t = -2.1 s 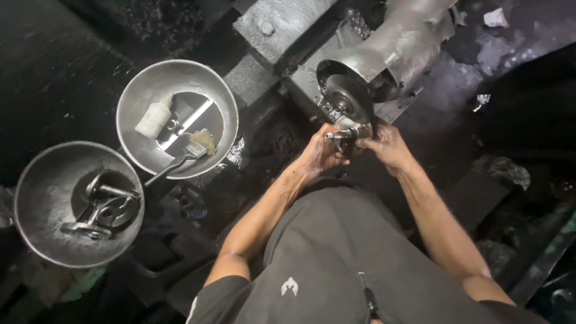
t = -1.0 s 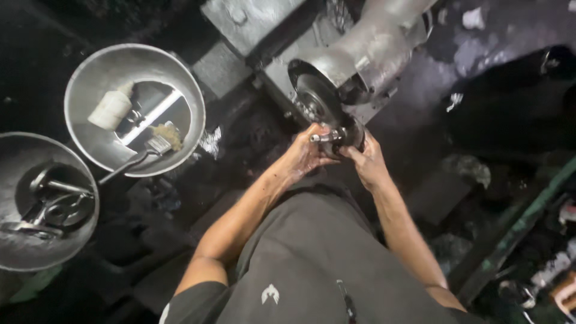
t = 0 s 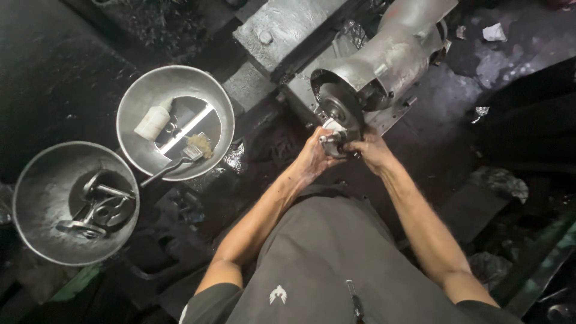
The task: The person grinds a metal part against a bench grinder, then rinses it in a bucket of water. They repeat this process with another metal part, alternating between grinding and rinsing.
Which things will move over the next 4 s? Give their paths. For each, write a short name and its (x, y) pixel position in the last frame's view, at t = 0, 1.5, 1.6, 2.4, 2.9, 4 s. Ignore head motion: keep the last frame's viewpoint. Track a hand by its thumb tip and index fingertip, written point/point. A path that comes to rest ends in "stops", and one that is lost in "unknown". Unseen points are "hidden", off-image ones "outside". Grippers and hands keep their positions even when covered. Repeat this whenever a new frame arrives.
left hand: (323, 127)/(341, 132) (328, 127)/(348, 133) (330, 133)/(346, 137) (338, 135)/(347, 137) (334, 140)/(337, 139) (332, 140)/(342, 139)
right hand: (345, 149)/(341, 129) (351, 144)/(351, 126) (349, 149)/(350, 132) (356, 152)/(360, 131) (355, 150)/(350, 132) (351, 156)/(349, 134)

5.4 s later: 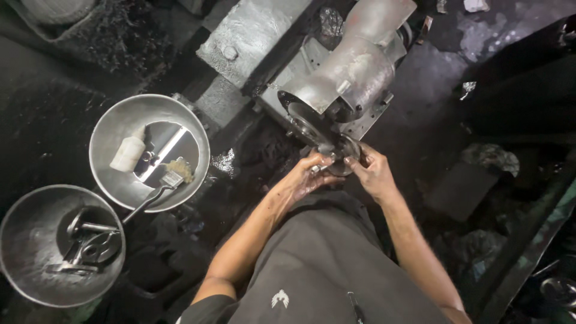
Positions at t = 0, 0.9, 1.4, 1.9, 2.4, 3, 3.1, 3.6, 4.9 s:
metal disc with shaft: (336, 159) (322, 170) (326, 157) (330, 157) (304, 154) (318, 154) (317, 153) (324, 152) (336, 151)
left hand: (327, 161)/(336, 146) (319, 178)/(320, 159) (315, 157)/(327, 153) (316, 156)/(329, 158) (289, 148)/(308, 151) (281, 149)/(313, 146) (282, 150)/(312, 144) (290, 152)/(325, 145) (300, 159)/(334, 149)
right hand: (347, 160)/(348, 140) (333, 166)/(329, 152) (337, 156)/(333, 149) (339, 168)/(338, 154) (314, 158)/(310, 147) (318, 163)/(311, 156) (318, 163)/(312, 155) (326, 163)/(330, 139) (337, 165)/(335, 153)

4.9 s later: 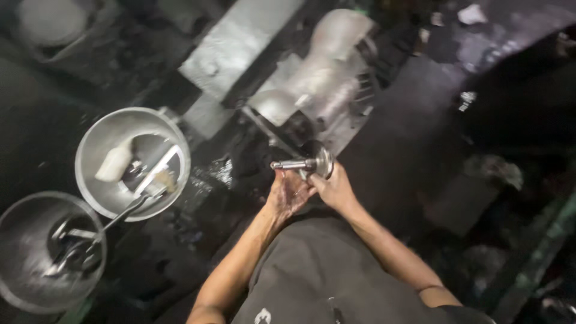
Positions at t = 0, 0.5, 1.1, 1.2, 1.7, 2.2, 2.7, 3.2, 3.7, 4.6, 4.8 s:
metal disc with shaft: (312, 163) (305, 160) (330, 163) (340, 168) (305, 167) (300, 160) (313, 160) (344, 181) (298, 163) (309, 159) (321, 161)
left hand: (275, 171)/(312, 161) (267, 162)/(307, 155) (294, 160)/(333, 161) (304, 166)/(337, 162) (265, 169)/(304, 158) (262, 158)/(304, 150) (274, 160)/(316, 151) (314, 187)/(326, 175) (259, 166)/(304, 155) (270, 157)/(313, 149) (286, 162)/(321, 155)
right hand: (314, 177)/(312, 165) (305, 172)/(302, 166) (328, 178)/(332, 157) (336, 182)/(350, 154) (308, 178)/(304, 167) (303, 165)/(300, 151) (314, 171)/(313, 155) (346, 201)/(362, 165) (303, 173)/(297, 166) (312, 169)/(316, 141) (323, 175)/(326, 150)

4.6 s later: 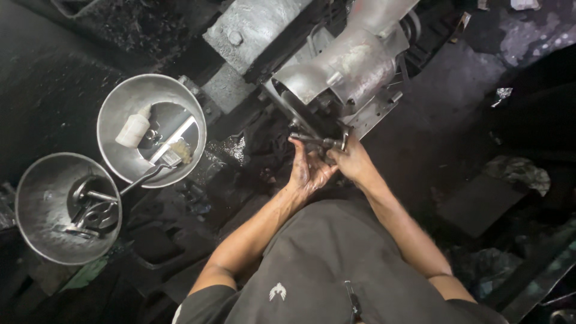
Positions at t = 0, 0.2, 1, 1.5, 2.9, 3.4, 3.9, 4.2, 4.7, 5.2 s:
metal disc with shaft: (329, 142) (342, 146) (319, 146) (323, 142) (320, 143) (323, 140) (353, 150) (361, 165) (318, 142) (328, 143)
left hand: (290, 137)/(334, 132) (305, 143)/(343, 140) (278, 145)/(325, 137) (287, 137)/(328, 129) (281, 143)/(324, 133) (289, 134)/(332, 130) (317, 144)/(356, 145) (320, 167)/(358, 152) (279, 142)/(328, 135) (290, 140)/(337, 138)
right hand: (331, 153)/(339, 125) (342, 160)/(349, 135) (321, 159)/(320, 133) (324, 154)/(323, 125) (322, 151)/(320, 130) (328, 150)/(329, 127) (352, 165)/(359, 140) (362, 184)/(383, 153) (323, 152)/(321, 133) (332, 153)/(338, 127)

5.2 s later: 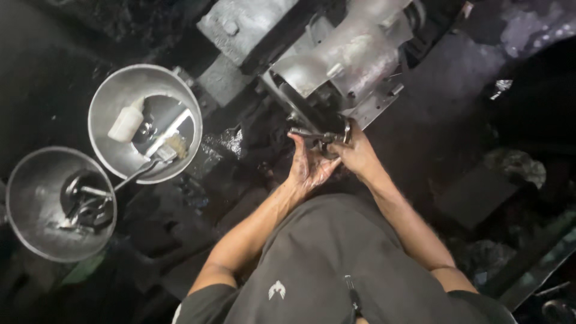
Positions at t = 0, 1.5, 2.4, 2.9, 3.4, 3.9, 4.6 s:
metal disc with shaft: (328, 138) (323, 166) (193, 277) (145, 215) (136, 134) (134, 131) (126, 138)
dark-handled brush: (152, 164) (152, 164) (165, 152) (134, 84) (137, 103) (89, 90) (148, 113)
left hand: (289, 134)/(337, 132) (309, 156)/(312, 147) (163, 291)/(174, 265) (108, 222)/(124, 199) (93, 124)/(125, 114) (87, 119)/(120, 107) (83, 135)/(107, 109)
right hand: (331, 148)/(337, 121) (319, 164)/(309, 158) (178, 146)/(166, 141) (140, 99)/(131, 93) (150, 107)/(143, 107) (117, 100)/(95, 99) (162, 115)/(153, 117)

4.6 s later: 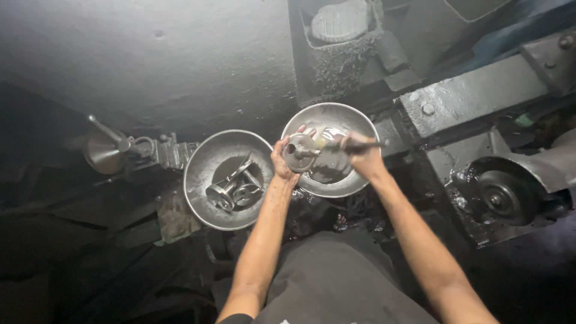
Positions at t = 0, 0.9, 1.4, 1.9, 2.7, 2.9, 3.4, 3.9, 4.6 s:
metal disc with shaft: (301, 152) (311, 161) (291, 157) (216, 165) (227, 169) stops
dark-handled brush: (349, 145) (334, 166) (337, 160) (339, 187) stops
small metal ring: hidden hidden hidden hidden (336, 155) (335, 143) (341, 179) (371, 227) (489, 256)
left hand: (286, 138)/(307, 127) (307, 143)/(296, 143) (294, 157)/(282, 142) (217, 158)/(204, 145) (229, 158)/(217, 148) (231, 169)/(219, 158) (298, 218)/(301, 210) (363, 231)/(365, 225) (488, 260)/(483, 248)
right hand: (346, 149)/(342, 148) (327, 164)/(324, 159) (341, 163)/(330, 156) (326, 166)/(322, 153) (327, 158)/(330, 155) (337, 145)/(336, 145) (347, 183)/(342, 177) (382, 230)/(381, 227) (497, 262)/(491, 255)

